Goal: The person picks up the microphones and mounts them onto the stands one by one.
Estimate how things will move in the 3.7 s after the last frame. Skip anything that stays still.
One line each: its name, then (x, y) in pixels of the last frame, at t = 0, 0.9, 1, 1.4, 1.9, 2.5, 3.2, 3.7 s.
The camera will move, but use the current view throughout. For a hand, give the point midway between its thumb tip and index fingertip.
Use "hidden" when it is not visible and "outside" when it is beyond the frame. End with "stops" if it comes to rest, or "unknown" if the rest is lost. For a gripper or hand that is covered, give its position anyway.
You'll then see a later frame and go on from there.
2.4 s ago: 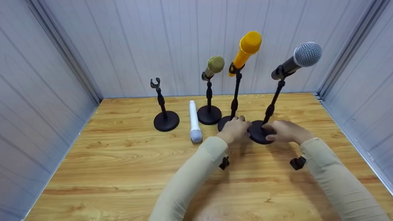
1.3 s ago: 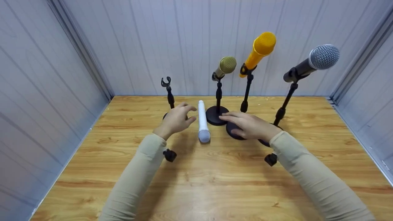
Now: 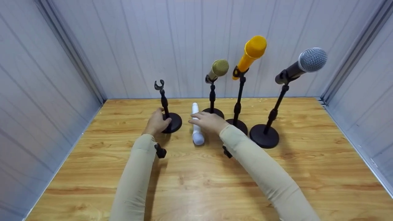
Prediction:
white microphone: (197, 125) (197, 125) (196, 125) (197, 126) (198, 129) (198, 133) (198, 132) (211, 116)
black microphone stand with round base: (166, 109) (166, 108) (166, 109) (166, 110) (167, 115) (169, 118) (176, 124) (186, 128)
left hand: (166, 112) (166, 114) (166, 114) (167, 117) (168, 126) (170, 130) (176, 138) (186, 142)
right hand: (192, 122) (191, 125) (191, 126) (192, 128) (193, 132) (193, 135) (195, 129) (204, 118)

